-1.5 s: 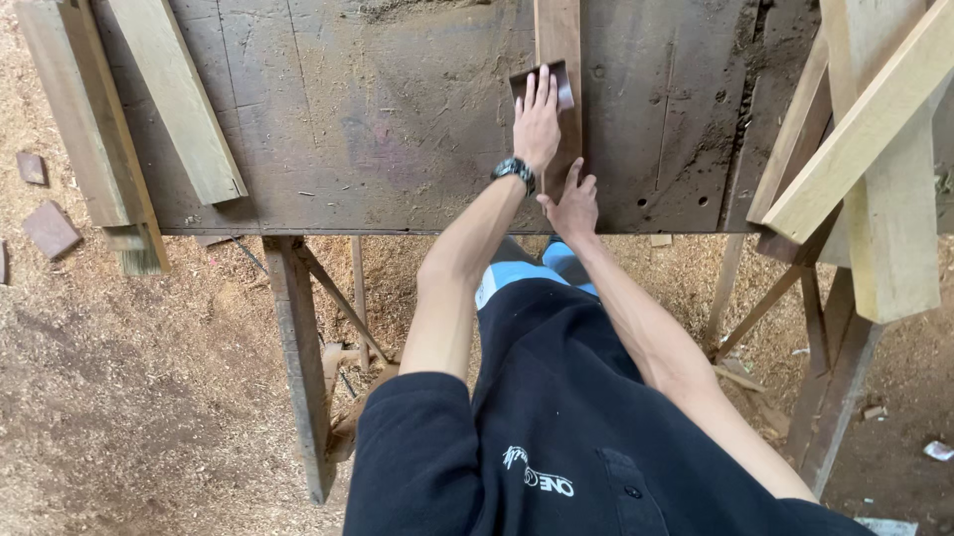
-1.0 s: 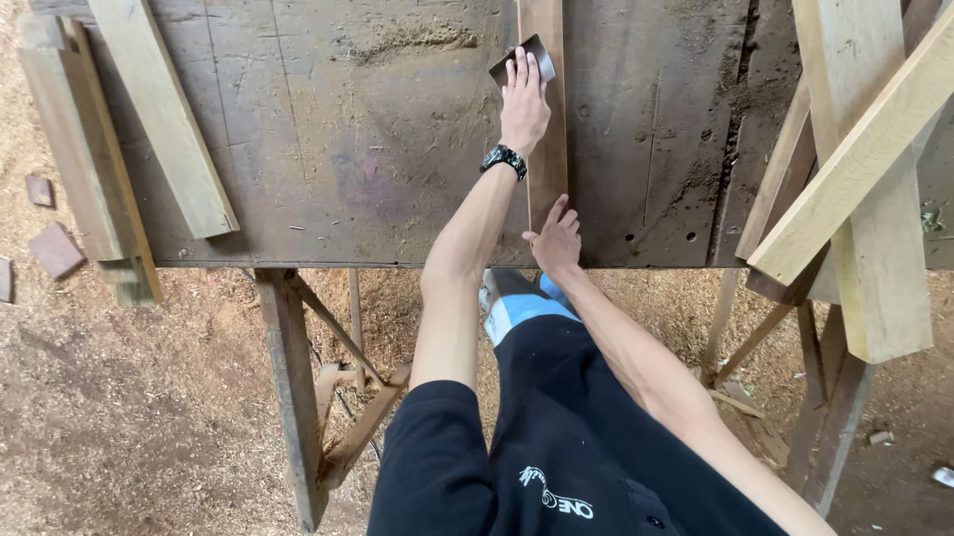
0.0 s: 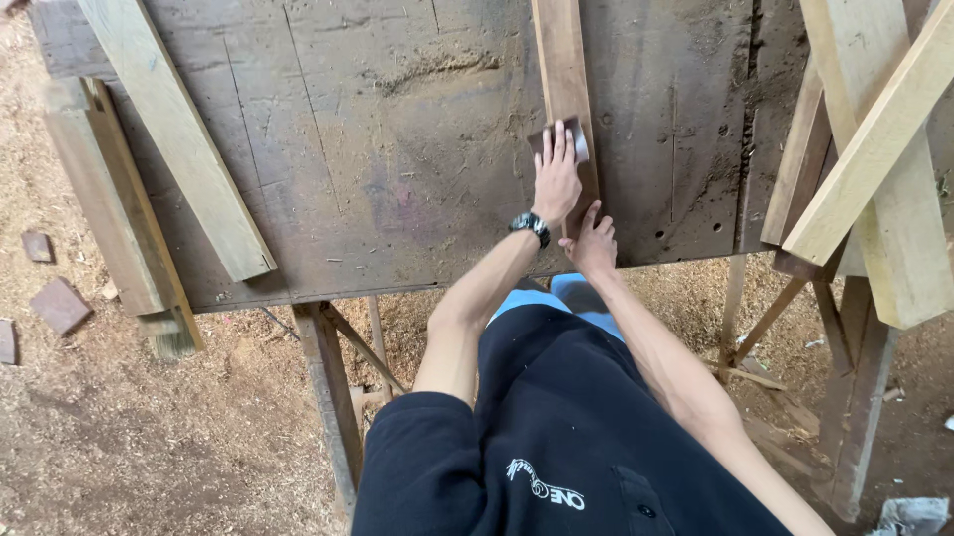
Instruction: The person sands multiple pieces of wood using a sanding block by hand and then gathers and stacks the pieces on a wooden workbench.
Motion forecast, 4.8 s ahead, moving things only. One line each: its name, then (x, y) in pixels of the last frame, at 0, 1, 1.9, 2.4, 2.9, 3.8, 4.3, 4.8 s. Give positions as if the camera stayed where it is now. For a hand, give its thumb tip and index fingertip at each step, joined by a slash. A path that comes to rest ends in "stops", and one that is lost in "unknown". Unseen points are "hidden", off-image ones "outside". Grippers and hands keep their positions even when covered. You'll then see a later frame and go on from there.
brown sandpaper piece: (559, 141) (560, 159) (532, 185) (531, 178) (537, 168) (556, 212) (569, 185) (590, 204)
long reddish-brown wooden strip: (565, 82) (571, 107) (549, 120) (544, 122) (552, 119) (559, 120) (572, 118) (587, 102)
left hand: (567, 166)/(567, 128) (579, 177)/(566, 149) (552, 190)/(531, 174) (555, 183)/(532, 164) (559, 178)/(538, 156) (565, 240)/(568, 209) (578, 205)/(569, 179) (598, 233)/(605, 204)
right hand: (559, 242)/(601, 201) (573, 238)/(603, 196) (588, 231)/(570, 189) (589, 231)/(565, 189) (592, 229)/(572, 187) (589, 246)/(587, 203) (566, 258)/(600, 217) (584, 251)/(592, 216)

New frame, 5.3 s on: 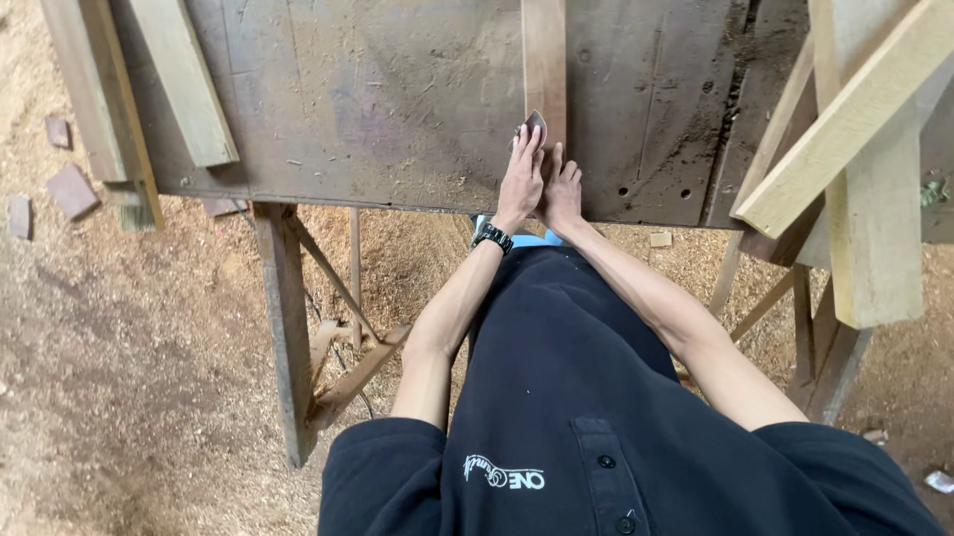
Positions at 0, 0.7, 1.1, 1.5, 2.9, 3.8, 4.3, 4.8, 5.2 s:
brown sandpaper piece: (534, 131) (531, 119) (551, 97) (569, 22) outside hidden hidden outside outside
long reddish-brown wooden strip: (544, 45) (554, 21) (559, 28) (561, 8) (572, 7) outside outside stops
left hand: (540, 156)/(536, 130) (537, 147)/(549, 111) (551, 128)/(569, 93) (582, 52)/(583, 11) outside outside unknown
right hand: (528, 199)/(565, 146) (534, 183)/(549, 148) (549, 170)/(582, 127) (560, 119)/(594, 93) outside outside outside stops

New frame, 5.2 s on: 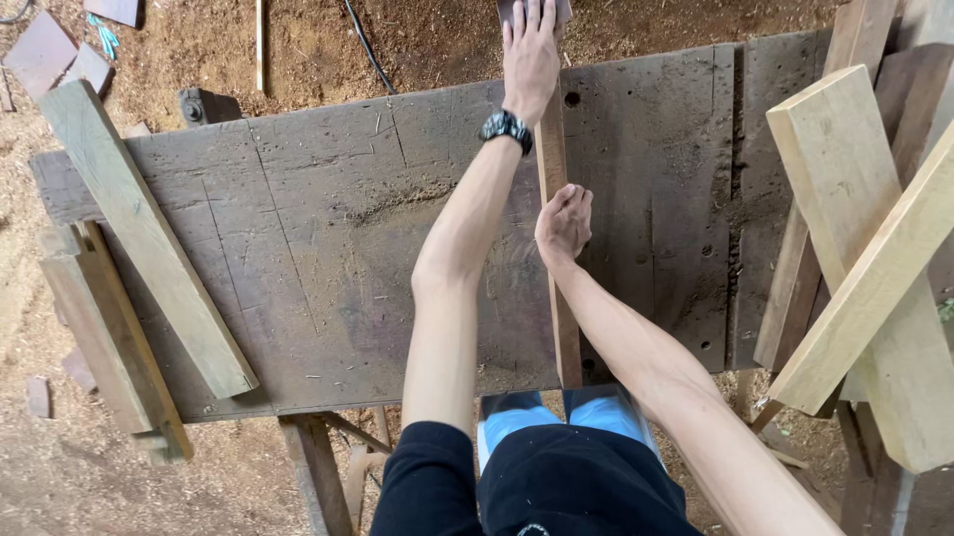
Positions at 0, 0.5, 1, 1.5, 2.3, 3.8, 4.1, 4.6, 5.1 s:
brown sandpaper piece: (534, 12) (552, 10) (549, 17) (550, 24) (556, 33) (536, 111) (528, 44) (529, 47) (533, 67)
long reddish-brown wooden strip: (556, 201) (561, 205) (565, 205) (570, 212) (578, 213) (550, 225) (549, 230) (550, 225) (559, 214)
left hand: (540, 37)/outside (560, 35)/outside (557, 42)/(564, 1) (558, 52)/(563, 11) (561, 62)/(568, 19) (556, 133)/(551, 98) (548, 66)/(542, 28) (548, 69)/(543, 31) (556, 87)/(542, 56)
right hand: (573, 188)/(568, 194) (574, 190)/(569, 196) (579, 192)/(573, 198) (582, 194)/(576, 200) (591, 193)/(584, 198) (563, 203)/(560, 206) (564, 206)/(562, 209) (565, 203)/(562, 208) (573, 196)/(568, 202)

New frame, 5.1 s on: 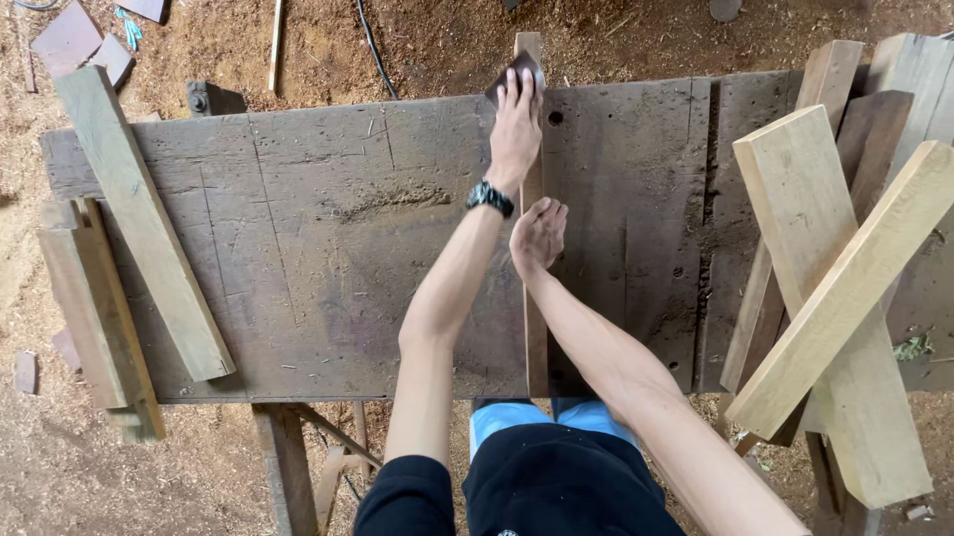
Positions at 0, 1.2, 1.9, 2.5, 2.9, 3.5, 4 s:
brown sandpaper piece: (516, 79) (517, 71) (506, 122) (514, 171) (514, 150) (518, 126) (559, 102)
long reddish-brown wooden strip: (532, 217) (533, 221) (523, 222) (526, 227) (527, 229) (532, 218) (552, 214)
left hand: (535, 99)/(525, 70) (539, 87)/(524, 57) (522, 147)/(516, 116) (535, 195)/(529, 166) (535, 171)/(528, 142) (537, 151)/(526, 123) (578, 126)/(574, 96)
right hand: (545, 201)/(542, 207) (544, 200)/(542, 204) (544, 206)/(546, 206) (535, 301)/(541, 294) (535, 301)/(538, 297) (541, 296)/(544, 293) (540, 289)/(549, 288)

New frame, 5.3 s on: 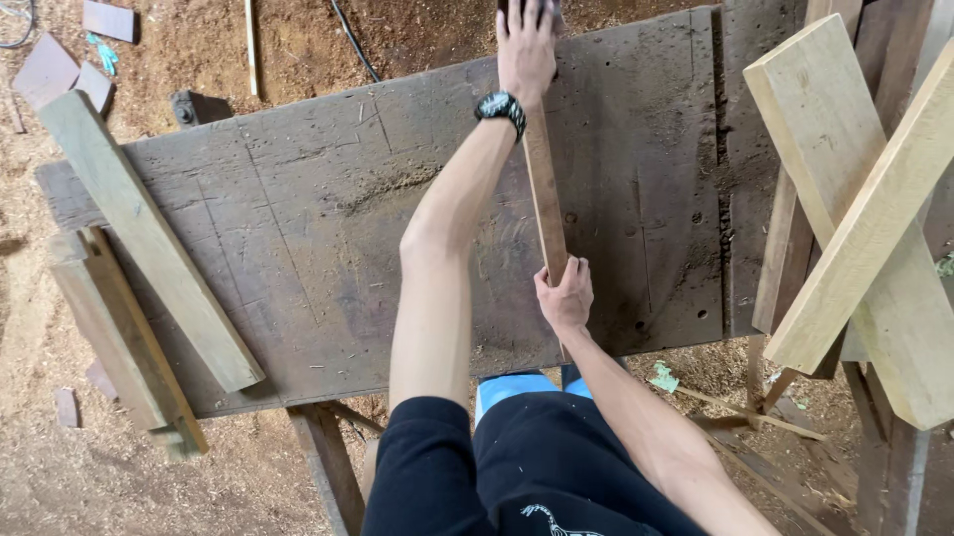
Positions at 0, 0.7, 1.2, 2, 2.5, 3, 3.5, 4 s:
brown sandpaper piece: (529, 12) outside (541, 10) (541, 85) (550, 111) (547, 98) (553, 87) (553, 89)
long reddish-brown wooden strip: (543, 182) (554, 164) (552, 169) (548, 180) (551, 186) (553, 186) stops
left hand: (548, 30)/outside (560, 24)/outside (547, 46)/(555, 6) (553, 110)/(557, 75) (566, 135)/(562, 105) (566, 127)/(562, 92) (572, 117)/(566, 83) (573, 122)/(567, 92)

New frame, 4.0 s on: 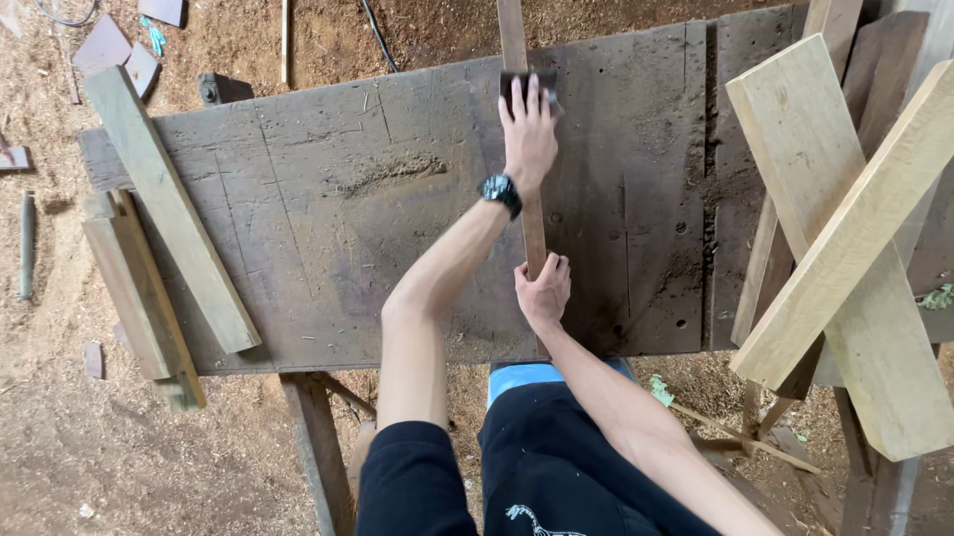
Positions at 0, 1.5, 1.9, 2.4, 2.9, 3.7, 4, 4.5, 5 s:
brown sandpaper piece: (529, 92) (525, 194) (530, 246) (516, 227) (520, 162) (529, 197) (516, 131) (502, 158) (512, 202)
long reddish-brown wooden strip: (528, 179) (516, 204) (510, 195) (499, 187) (515, 183) (521, 173) (520, 167) (516, 183) (516, 185)
left hand: (547, 125)/(543, 95) (546, 223)/(541, 195) (546, 271)/(545, 244) (535, 252)/(532, 224) (537, 184)/(534, 155) (546, 216)/(543, 189) (541, 152)/(531, 124) (528, 180)/(518, 154) (530, 225)/(525, 196)
right hand: (524, 264)/(545, 258) (559, 358)/(570, 358) (600, 389)/(601, 394) (565, 357)/(580, 342) (530, 325)/(547, 316) stops

